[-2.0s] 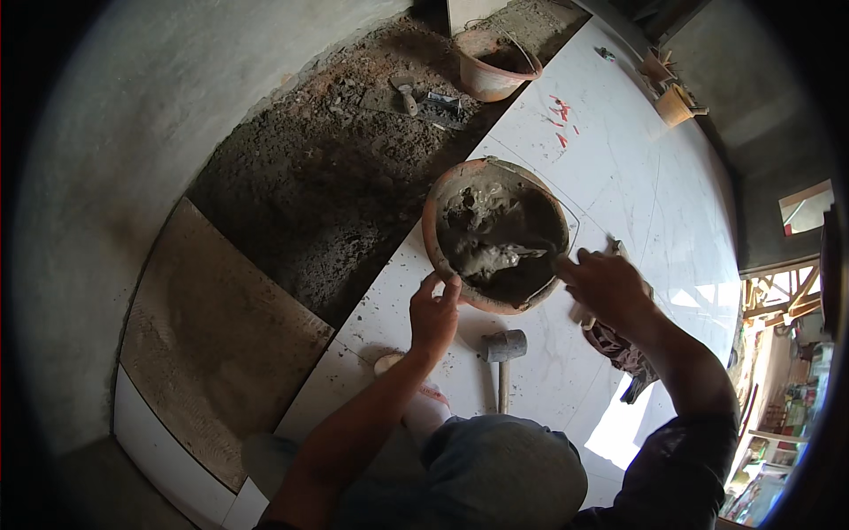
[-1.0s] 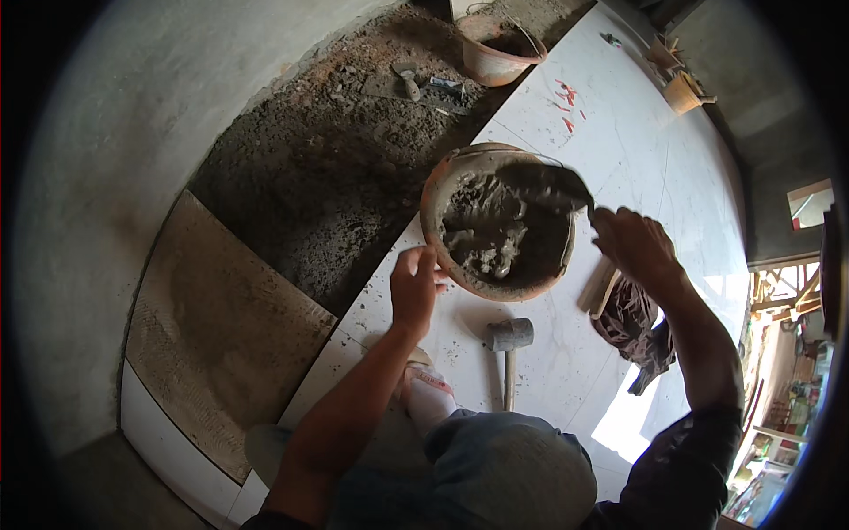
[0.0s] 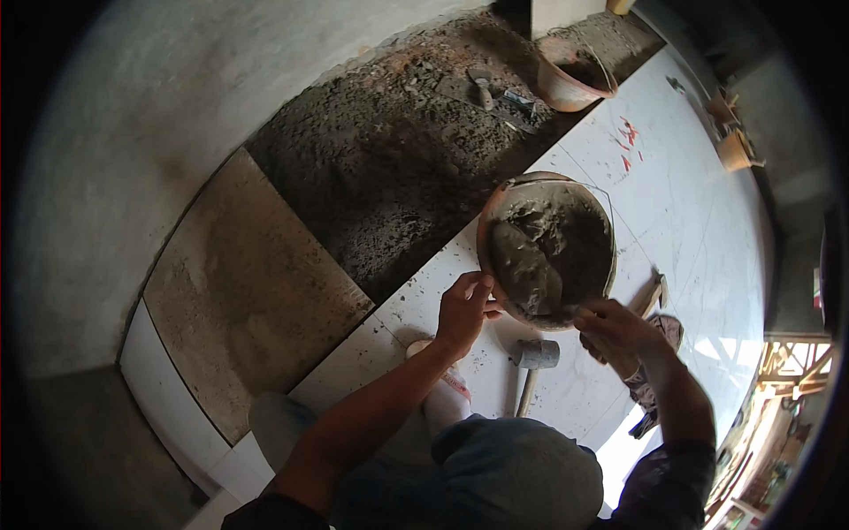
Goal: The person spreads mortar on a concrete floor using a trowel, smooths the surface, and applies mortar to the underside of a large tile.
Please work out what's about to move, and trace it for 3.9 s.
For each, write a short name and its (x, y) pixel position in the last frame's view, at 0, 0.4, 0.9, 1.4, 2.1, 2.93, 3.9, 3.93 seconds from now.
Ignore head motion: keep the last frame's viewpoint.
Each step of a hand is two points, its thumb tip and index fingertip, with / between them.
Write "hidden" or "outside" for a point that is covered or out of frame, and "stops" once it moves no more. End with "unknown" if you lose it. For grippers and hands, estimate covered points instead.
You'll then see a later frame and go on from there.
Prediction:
steel trowel with wooden handle: (547, 294) (589, 290) (295, 264) (228, 288) (244, 257) (578, 233) (569, 261) (569, 260)
orange bucket of wet mortar: (547, 250) (500, 267) (500, 267) (500, 267) (500, 267) (545, 255) (536, 267) (536, 265)
left hand: (487, 277)/(491, 276) (341, 361)/(339, 352) (266, 437)/(251, 444) (278, 427)/(258, 438) (270, 421)/(253, 427) (474, 229)/(477, 233) (480, 292)/(483, 303) (481, 291)/(484, 302)
right hand: (574, 322)/(576, 330) (614, 308)/(604, 301) (334, 286)/(342, 281) (259, 305)/(254, 287) (265, 277)/(282, 276) (600, 264)/(603, 254) (579, 290)/(586, 284) (579, 291)/(586, 285)

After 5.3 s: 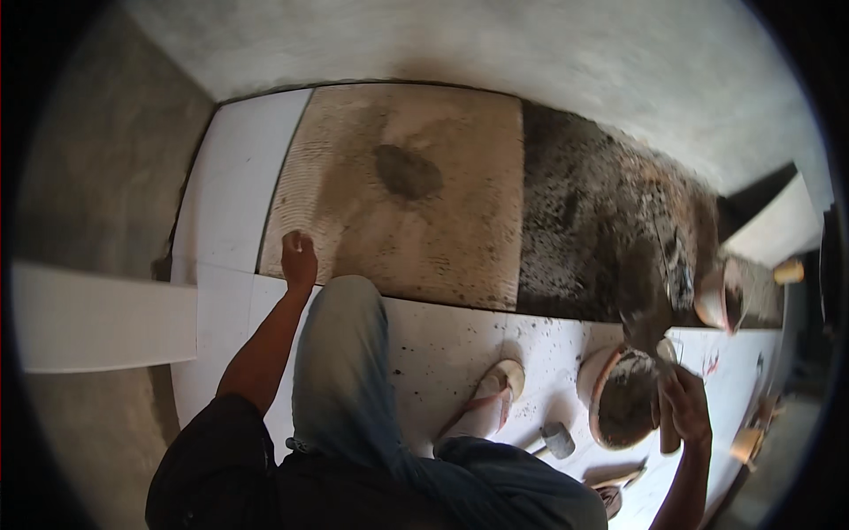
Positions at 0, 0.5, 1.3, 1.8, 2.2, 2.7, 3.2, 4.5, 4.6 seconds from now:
steel trowel with wooden handle: (647, 325) (429, 165) (453, 148) (485, 128) (511, 129) (473, 126) (463, 120) (534, 154) (542, 147)
left hand: (313, 238)/(305, 232) (297, 280)/(273, 270) (297, 283)/(273, 272) stops
right hand: (663, 373)/(651, 373) (444, 200)/(453, 182) (474, 169)/(484, 160) (494, 140)/(508, 151) (511, 136)/(516, 156) (480, 129)/(482, 150) (458, 125)/(458, 143) (543, 163)/(542, 185) (552, 155)/(553, 178)

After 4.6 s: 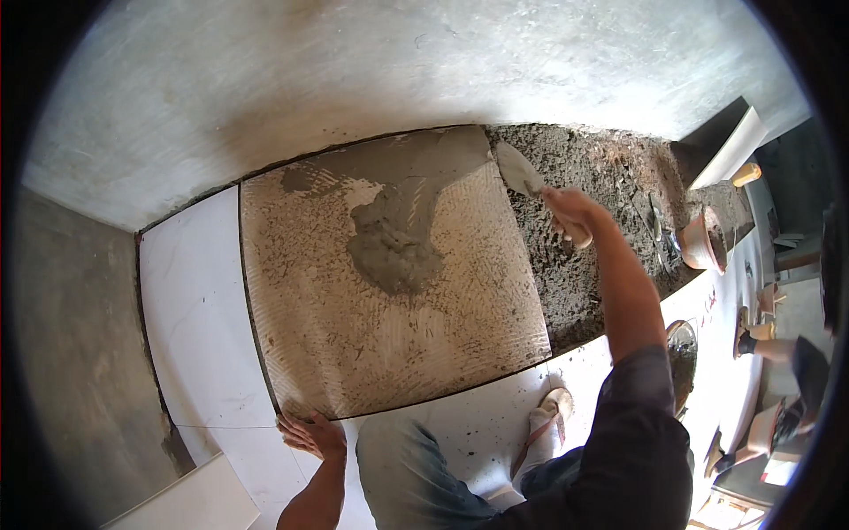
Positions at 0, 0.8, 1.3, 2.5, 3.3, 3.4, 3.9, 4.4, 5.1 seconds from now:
steel trowel with wooden handle: (527, 180) (490, 152) (331, 196) (483, 258) (513, 200) (517, 231) (483, 168) (516, 207) (516, 304)
right hand: (542, 188)/(546, 211) (513, 159)/(523, 182) (337, 210)/(347, 213) (494, 272)/(507, 275) (540, 203)/(545, 213) (545, 233)/(554, 244) (512, 168)/(521, 181) (540, 220)/(558, 233) (547, 322)/(566, 324)

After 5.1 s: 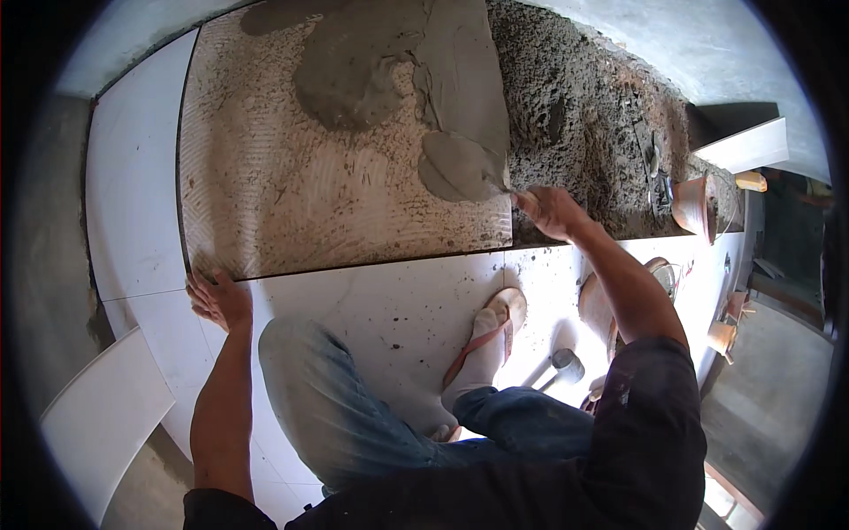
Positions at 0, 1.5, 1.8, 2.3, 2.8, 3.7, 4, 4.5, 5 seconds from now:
steel trowel with wooden handle: (480, 178) (509, 217) (487, 220) (414, 207) (417, 176) (431, 213) (426, 148) (473, 222) (535, 202)
right hand: (513, 204)/(535, 219) (538, 241)/(552, 243) (527, 233)/(547, 236) (444, 229)/(448, 253) (447, 186)/(478, 212) (473, 213)/(500, 198) (463, 164)/(491, 179) (511, 228)/(537, 222) (564, 225)/(590, 221)

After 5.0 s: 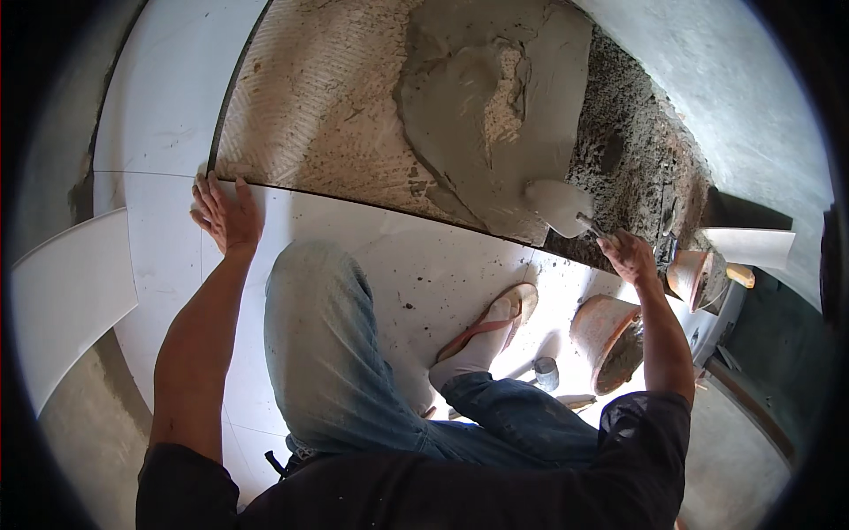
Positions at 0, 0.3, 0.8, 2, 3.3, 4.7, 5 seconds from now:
steel trowel with wooden handle: (572, 215) (526, 219) (548, 102) outside (551, 25) outside outside
left hand: (241, 180)/(208, 172) (240, 181)/(208, 172) (241, 185)/(209, 175) (249, 194)/(214, 182) (243, 195)/(210, 183) (254, 194)/(219, 178) (253, 198)/(217, 185)
right hand: (593, 244)/(612, 249) (561, 242)/(582, 243) (565, 127)/(583, 144) outside/(464, 14) (553, 29)/(543, 53) outside outside

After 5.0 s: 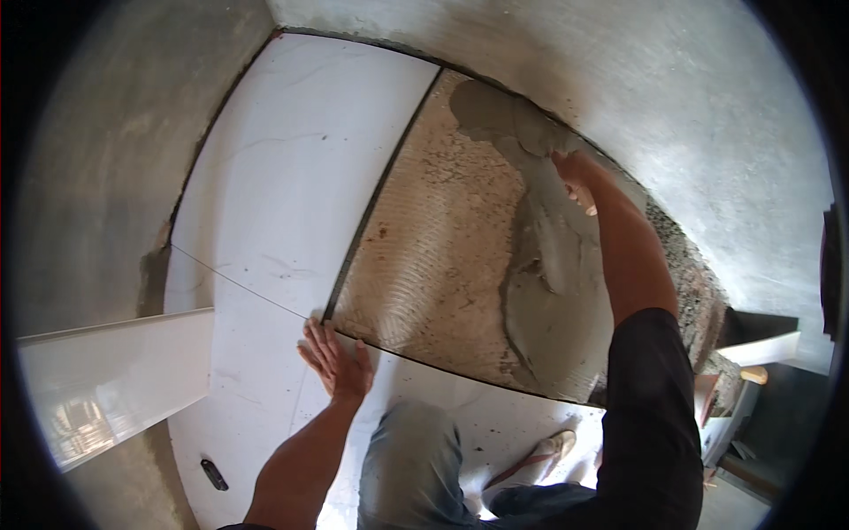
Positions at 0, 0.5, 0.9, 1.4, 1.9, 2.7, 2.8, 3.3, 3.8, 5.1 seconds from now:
steel trowel with wooden handle: (539, 139) (605, 244) (521, 209) (472, 117) (494, 116) (493, 120) (503, 147) (482, 115) (481, 167) (440, 223)
right hand: (552, 152)/(562, 179) (611, 265)/(597, 288) (505, 217)/(482, 226) (483, 120)/(487, 146) (512, 117)/(539, 134) (515, 126)/(536, 144) (521, 148)/(537, 157) (509, 124)/(523, 137) (504, 179)/(517, 173) (467, 234)/(488, 224)

